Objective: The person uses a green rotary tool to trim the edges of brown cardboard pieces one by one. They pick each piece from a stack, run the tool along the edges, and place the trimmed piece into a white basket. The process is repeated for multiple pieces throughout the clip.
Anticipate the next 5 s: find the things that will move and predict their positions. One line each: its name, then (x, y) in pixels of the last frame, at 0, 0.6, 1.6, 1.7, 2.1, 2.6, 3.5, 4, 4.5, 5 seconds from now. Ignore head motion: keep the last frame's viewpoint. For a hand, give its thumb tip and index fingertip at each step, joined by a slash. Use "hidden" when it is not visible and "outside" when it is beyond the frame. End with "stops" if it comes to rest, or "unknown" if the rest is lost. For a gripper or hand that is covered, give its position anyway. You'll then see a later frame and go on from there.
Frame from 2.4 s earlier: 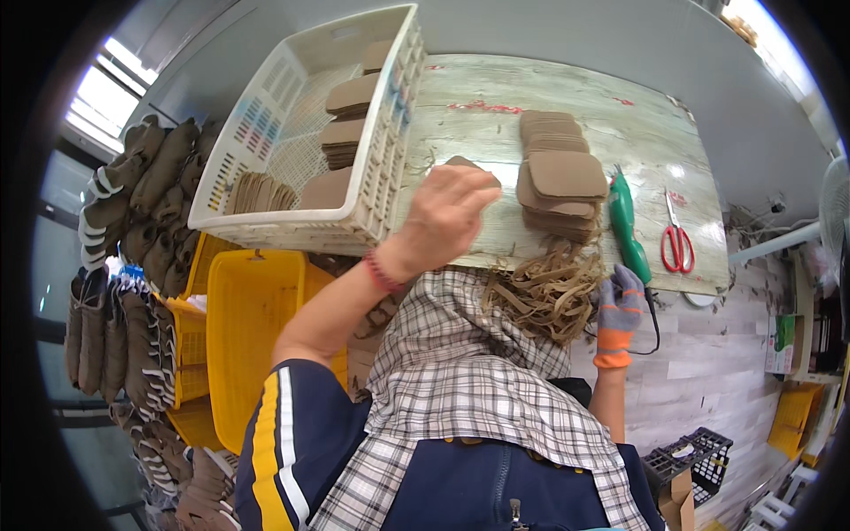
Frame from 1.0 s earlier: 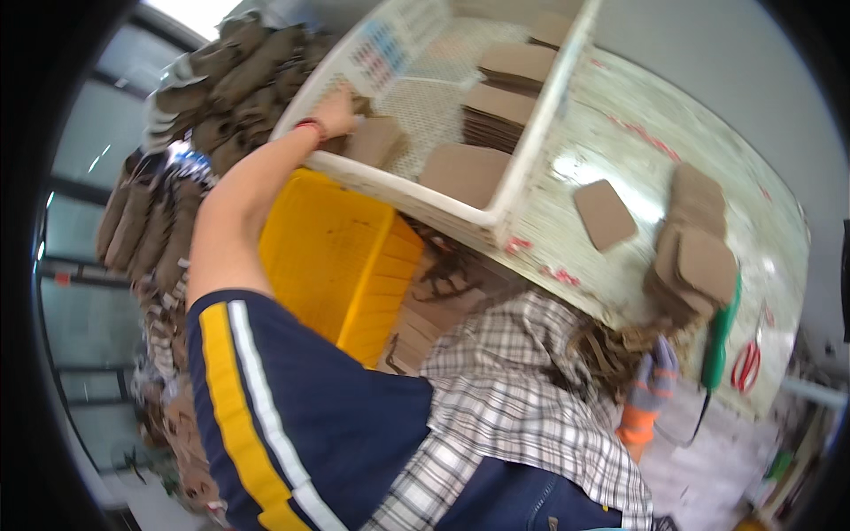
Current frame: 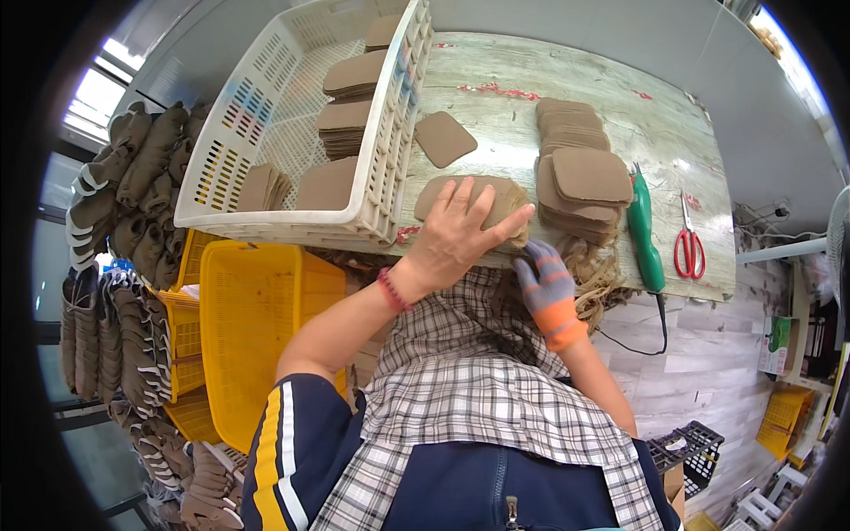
stack of brown cardboard pieces: (475, 206) (497, 213) stops
stack of brown cardboard pieces: (263, 189) (263, 189) (267, 191) (267, 187) (237, 89) (481, 200) (497, 184) stops
bunch of brown trimming scraps: (582, 281) (582, 281) (582, 281) (582, 281) (582, 281) (582, 281) (582, 281) (582, 281) (582, 281) (565, 291)
left hand: (479, 224)/(527, 210) (395, 217)/(426, 191) (267, 201)/(272, 189) (266, 196)/(276, 180) (225, 103)/(244, 67) (480, 200)/(500, 173) (484, 176)/(491, 145) (484, 175)/(476, 165) (510, 277)/(492, 234) (554, 308)/(554, 263)
right hand: (520, 261)/(524, 243) (580, 304)/(572, 273) (559, 302)/(552, 284) (559, 304)/(552, 286) (549, 314)/(535, 286) (544, 347)/(541, 330) (583, 282)/(610, 262) (559, 295)/(584, 270) (594, 302)/(606, 285) (558, 292)/(550, 287)

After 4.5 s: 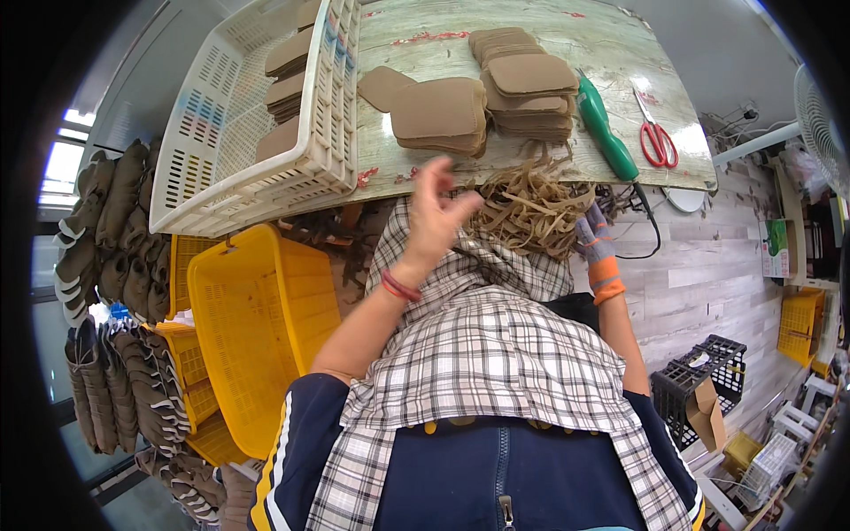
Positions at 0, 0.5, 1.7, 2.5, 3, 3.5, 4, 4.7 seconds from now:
green rotary trimming tool: (604, 130) (604, 130) (604, 130) (604, 130) (604, 130) (604, 119) (623, 140) (630, 189)
stack of brown cardboard pieces: (442, 142) (442, 142) (442, 142) (442, 142) (442, 142) (483, 127) (524, 91) (495, 115)
stack of brown cardboard pieces: (437, 110) (437, 110) (437, 110) (437, 110) (437, 110) (479, 96) (516, 71) (504, 80)
tall uneven pile of brown cardboard pieces: (530, 90) (530, 90) (530, 90) (530, 90) (530, 90) (551, 81) (580, 75) (589, 89)
left hand: (474, 198)/(446, 160) (534, 229)/(522, 183) (328, 221)/(317, 209) (397, 144)/(395, 118) (441, 153)/(447, 79) (470, 135)/(491, 72) (525, 104)/(503, 50) (486, 77)/(467, 54)
right hand: (576, 218)/(585, 202) (535, 213)/(526, 211) (552, 263)/(552, 240) (559, 249)/(555, 216) (601, 161)/(621, 136) (604, 152)/(617, 127) (623, 172)/(642, 143) (616, 195)/(624, 190)

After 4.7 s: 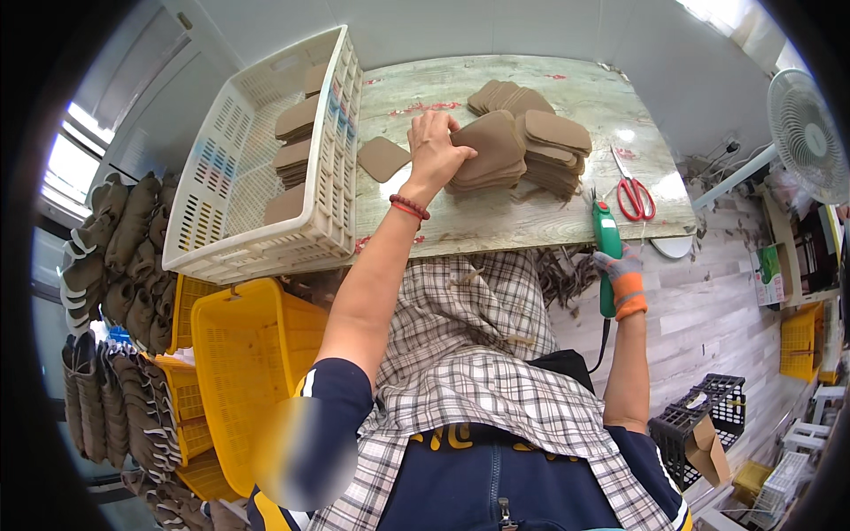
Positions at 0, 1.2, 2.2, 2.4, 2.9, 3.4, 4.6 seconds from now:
green rotary trimming tool: (607, 246) (593, 259) (587, 294) (578, 298) (574, 292) (561, 308) (548, 290)
stack of brown cardboard pieces: (486, 154) (476, 172) stops
brown cardboard piece: (485, 139) (526, 179) (506, 205) (502, 218) (502, 248) (470, 250) (495, 287)
left hand: (472, 150)/(454, 130) (518, 190)/(513, 169) (490, 212)/(494, 185) (487, 224)/(493, 199) (488, 250)/(497, 230) (463, 236)/(462, 224) (498, 266)/(516, 236)
right hand: (596, 252)/(604, 247) (580, 270)/(593, 256) (582, 310)/(594, 282) (573, 314)/(587, 284) (572, 310)/(581, 283) (567, 323)/(571, 299) (553, 298)/(555, 280)

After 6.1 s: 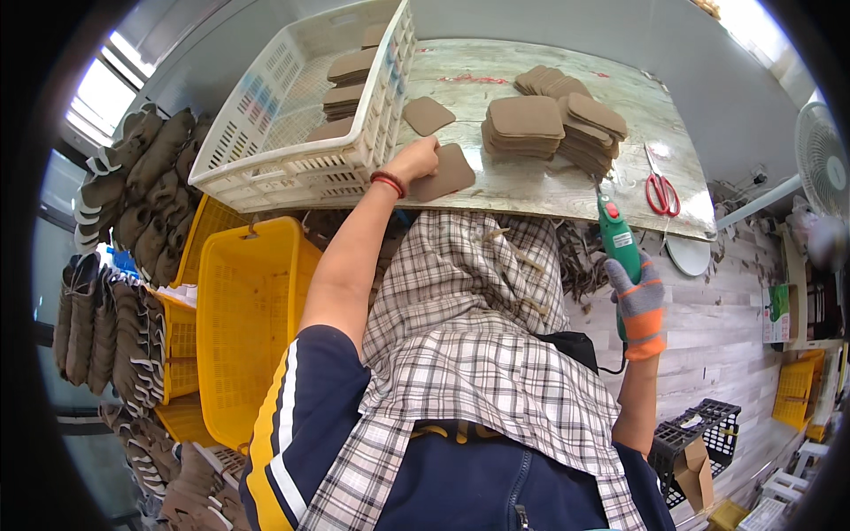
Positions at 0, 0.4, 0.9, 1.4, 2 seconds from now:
green rotary trimming tool: (618, 244) (616, 266) (595, 251) (591, 253) (635, 192)
left hand: (437, 161)/(443, 147) (339, 409)/(426, 360) outside outside outside
right hand: (610, 264)/(623, 251) (605, 281)/(618, 270) (582, 270)/(602, 257) (580, 273)/(597, 262) (621, 201)/(646, 200)

